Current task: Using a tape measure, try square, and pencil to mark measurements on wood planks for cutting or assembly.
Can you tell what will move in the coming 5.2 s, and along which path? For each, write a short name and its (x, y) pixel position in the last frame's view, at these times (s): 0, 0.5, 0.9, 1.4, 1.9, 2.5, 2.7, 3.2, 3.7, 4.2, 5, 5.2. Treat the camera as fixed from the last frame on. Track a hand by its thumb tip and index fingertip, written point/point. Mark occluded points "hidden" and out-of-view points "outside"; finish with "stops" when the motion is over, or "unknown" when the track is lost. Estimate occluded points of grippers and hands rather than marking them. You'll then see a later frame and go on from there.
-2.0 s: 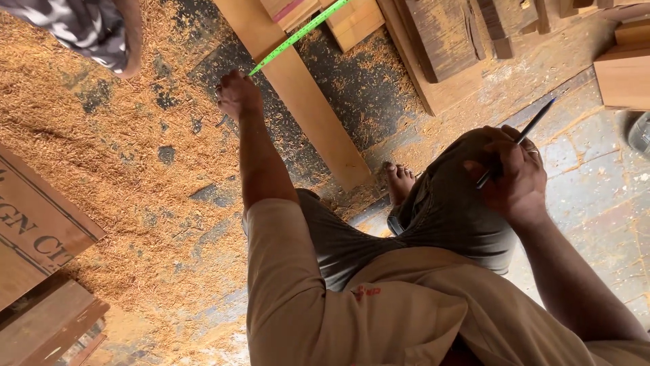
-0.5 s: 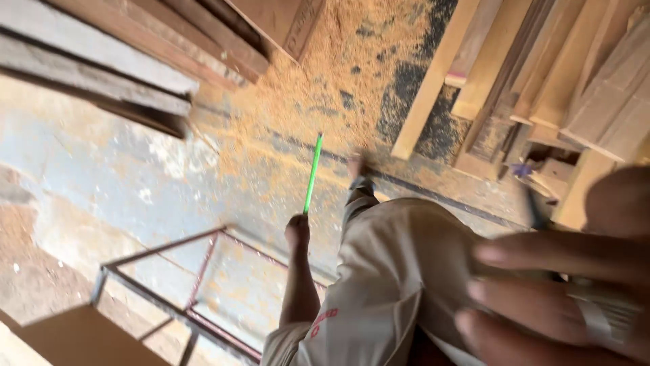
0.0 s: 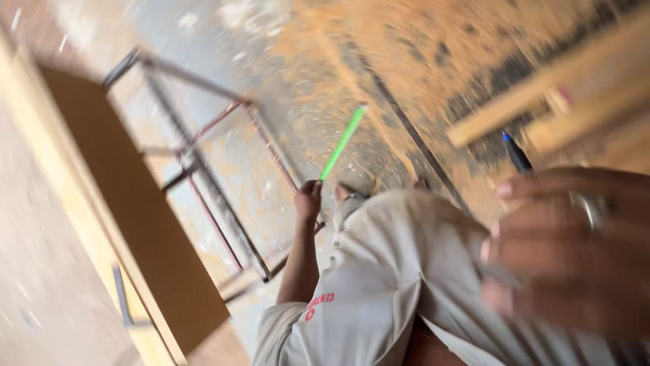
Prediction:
tape measure with green blade: (340, 147) (282, 162) (213, 142) (126, 111) (54, 95) (72, 103) (73, 104) (70, 103) (74, 104) (72, 111) stops
black pen with blue end: (518, 158) (299, 100) (196, 73) (92, 36) (25, 27) (23, 22) (28, 15) (35, 9) (3, 3) (31, 56) stops
left hand: (319, 183)/(318, 183) (275, 202)/(278, 202) (228, 190)/(230, 189) (145, 157)/(150, 160) (75, 134)/(80, 140) (89, 139)/(92, 144) (90, 140)/(92, 144) (86, 139)/(88, 141) (92, 139)/(94, 143) (87, 139)/(89, 140) stops
right hand: (508, 293)/(480, 275) (283, 105)/(285, 99) (197, 89)/(187, 82) (101, 54)/(90, 53) (39, 47)/(27, 45) (35, 40)/(27, 43) (41, 29)/(33, 30) (48, 24)/(40, 24) (5, 16)/(8, 23) (42, 75)/(43, 81) (49, 77)/(49, 80) (49, 75)/(49, 79)

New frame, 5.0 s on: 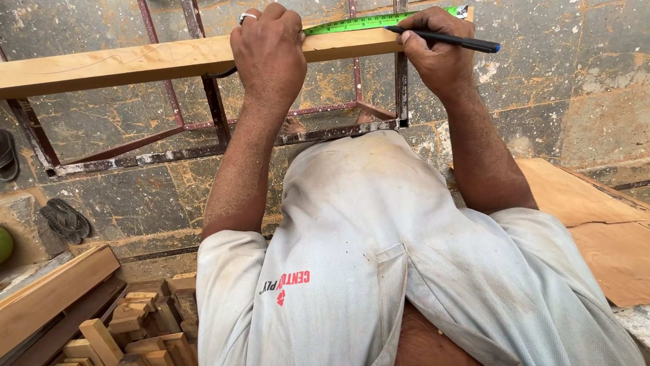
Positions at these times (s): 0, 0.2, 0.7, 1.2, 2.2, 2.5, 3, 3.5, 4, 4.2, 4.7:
tape measure with green blade: (350, 24) (351, 25) (352, 24) (354, 23) (353, 23) (364, 19) (368, 18) (308, 61) (98, 141) (27, 129) outside
black pen with blue end: (443, 38) (444, 38) (450, 37) (453, 37) (450, 36) (460, 44) (485, 43) (420, 55) (175, 114) (97, 103) outside
left hand: (297, 30)/(291, 30) (297, 30)/(291, 31) (298, 29)/(291, 31) (297, 31)/(290, 33) (296, 29)/(289, 33) (296, 27)/(290, 30) (291, 26)/(285, 30) (222, 73)/(222, 78) (52, 167)/(48, 167) outside outside
right hand: (406, 32)/(404, 26) (409, 34)/(405, 27) (420, 34)/(410, 26) (418, 31)/(413, 27) (417, 32)/(412, 26) (425, 45)/(418, 39) (460, 30)/(461, 21) (404, 56)/(404, 49) (159, 113)/(157, 109) (82, 100)/(77, 96) outside

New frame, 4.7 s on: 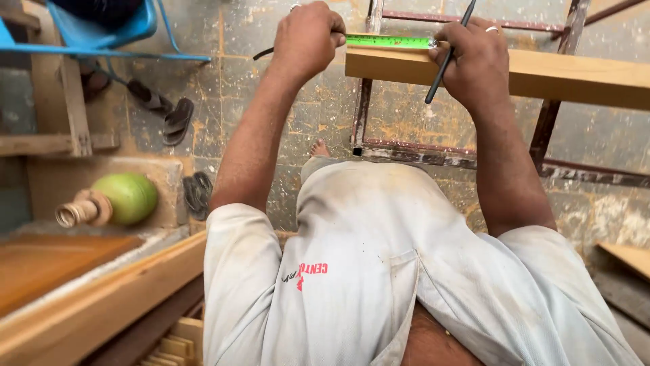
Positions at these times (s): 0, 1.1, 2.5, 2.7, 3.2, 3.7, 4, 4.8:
tape measure with green blade: (384, 42) (389, 43) (385, 44) (385, 44) (387, 44) (388, 42) (419, 43) (441, 51)
black pen with blue end: (450, 53) (444, 73) (477, 76) (479, 76) (482, 80) (434, 76) (498, 81) (540, 96)
right hand: (436, 49)/(445, 42) (429, 53)/(437, 44) (449, 62)/(449, 57) (450, 64)/(449, 59) (462, 51)/(457, 45) (430, 52)/(437, 47) (497, 58)/(506, 57) (552, 72)/(556, 75)

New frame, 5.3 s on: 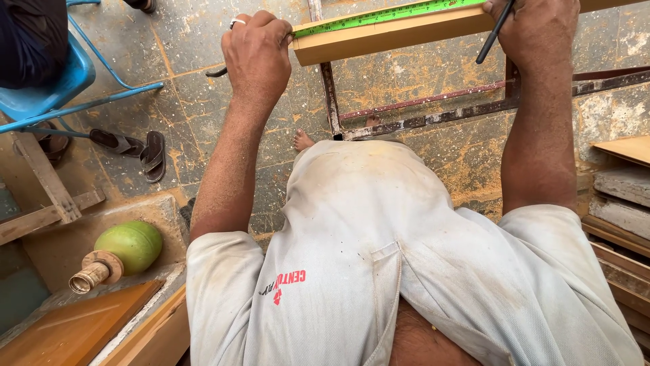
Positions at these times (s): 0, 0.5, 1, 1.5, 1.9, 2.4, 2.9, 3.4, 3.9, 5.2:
tape measure with green blade: (381, 16) (369, 17) (346, 23) (347, 22) (345, 22) (348, 22) (375, 4) outside outside outside
black pen with blue end: (495, 33) (469, 27) (440, 22) (434, 26) (427, 26) (429, 25) (449, 62) (474, 104) (456, 167) outside
left hand: (286, 34)/(284, 31) (284, 33)/(285, 31) (282, 33)/(285, 30) (283, 32)/(286, 29) (282, 30)/(286, 28) (280, 30)/(287, 27) (285, 30)/(283, 29) outside outside outside

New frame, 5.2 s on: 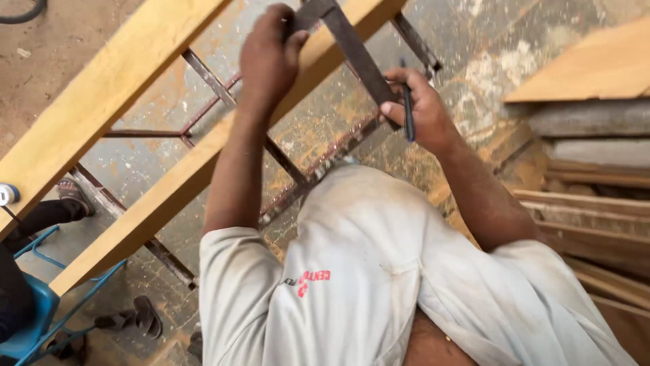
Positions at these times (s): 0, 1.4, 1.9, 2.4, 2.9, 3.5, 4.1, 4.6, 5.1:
black pen with blue end: (407, 102) outside outside outside outside (449, 14) (324, 122) (195, 154) (192, 154)
metal try square: (347, 43) (368, 44) (372, 44) (377, 41) (377, 42) (376, 39) (281, 127) (154, 179) (183, 186)
left hand: (303, 34)/(288, 17) (346, 19)/(326, 4) (349, 16)/(329, 0) (350, 9)/outside (351, 9)/outside (353, 6)/outside (233, 93)/(209, 101) (152, 162)/(134, 157) (148, 161)/(131, 168)
right hand: (387, 108)/(386, 82) outside outside outside outside (427, 20)/(415, 24) (313, 137)/(309, 127) (194, 168)/(183, 157) (189, 169)/(177, 154)

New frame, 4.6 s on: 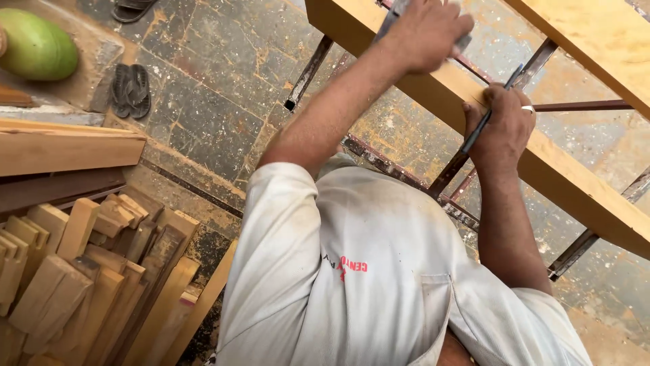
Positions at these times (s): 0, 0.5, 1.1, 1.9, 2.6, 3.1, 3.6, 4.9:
black pen with blue end: (492, 110) (501, 113) (516, 27) (382, 15) (383, 0) (377, 9) hidden (604, 80)
metal try square: (390, 22) (381, 53) (382, 57) (375, 73) (377, 58) (382, 60) (382, 58) (577, 6)
left hand: (462, 53)/(463, 27) (468, 52)/(453, 30) (466, 54)/(455, 31) (464, 54)/(465, 25) (457, 48)/(456, 30) (456, 53)/(456, 44) (457, 55)/(462, 48) (556, 339)/(548, 340)
right hand: (467, 106)/(488, 98) (472, 105)/(495, 94) (488, 15)/(477, 14) (361, 46)/(371, 34) outside outside unknown

